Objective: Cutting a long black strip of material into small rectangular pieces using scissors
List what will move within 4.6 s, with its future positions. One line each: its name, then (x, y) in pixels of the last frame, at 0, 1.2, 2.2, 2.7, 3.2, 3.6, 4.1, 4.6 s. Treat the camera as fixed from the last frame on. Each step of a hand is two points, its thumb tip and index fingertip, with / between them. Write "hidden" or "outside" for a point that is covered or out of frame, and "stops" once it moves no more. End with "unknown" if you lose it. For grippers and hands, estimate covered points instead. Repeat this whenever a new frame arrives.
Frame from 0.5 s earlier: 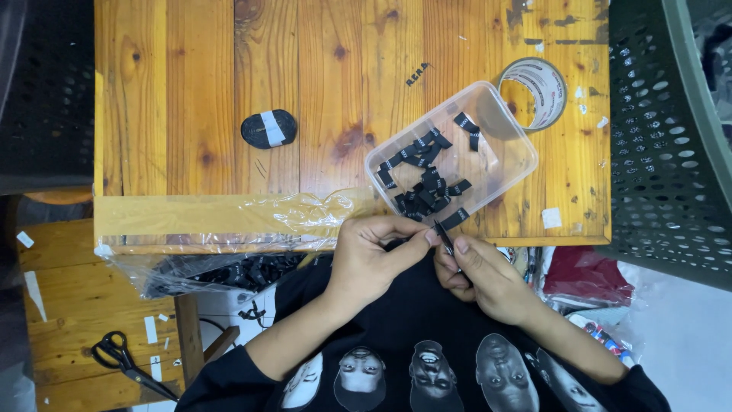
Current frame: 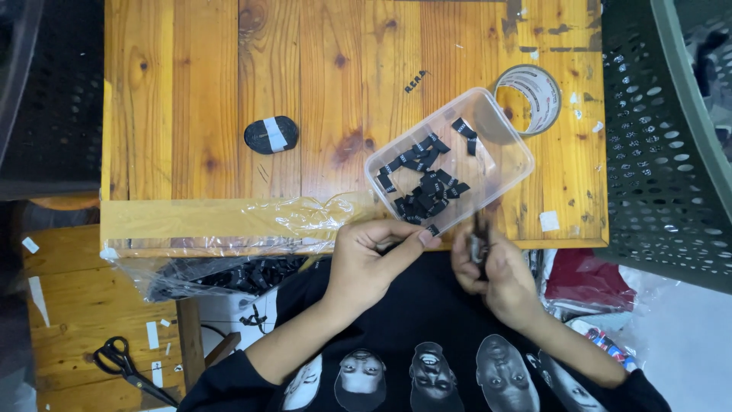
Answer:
small black thread snips: (480, 245) (463, 257) (448, 245) stops
left hand: (429, 235)/(434, 230) (420, 232)/(422, 221) (434, 231)/(436, 225) stops
right hand: (496, 254)/(454, 252) (474, 248)/(438, 267) (459, 238)/(445, 276) stops

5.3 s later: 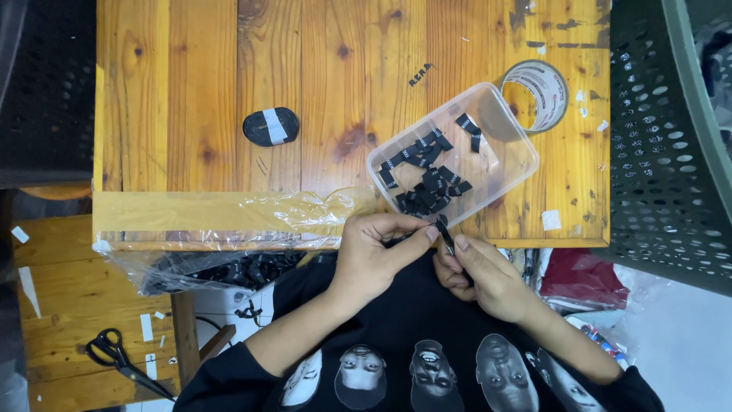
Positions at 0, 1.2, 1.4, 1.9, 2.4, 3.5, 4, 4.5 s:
small black thread snips: (448, 243) (487, 243) (504, 255) (548, 227) (462, 258) (451, 243) stops
long black label strip: (433, 227) (436, 233) (445, 253) (458, 245) (430, 223) (438, 226) stops
left hand: (436, 230)/(439, 225) (434, 235)/(438, 231) (447, 254)/(452, 252) (446, 258)/(453, 255) (428, 230)/(432, 221) (439, 230)/(441, 221) (437, 228)/(441, 222) (440, 233)/(444, 226)
right hand: (458, 234)/(452, 272) (493, 259)/(463, 259) (447, 257)/(454, 244) (500, 227)/(498, 222) (474, 249)/(434, 268) (461, 232)/(449, 272) stops

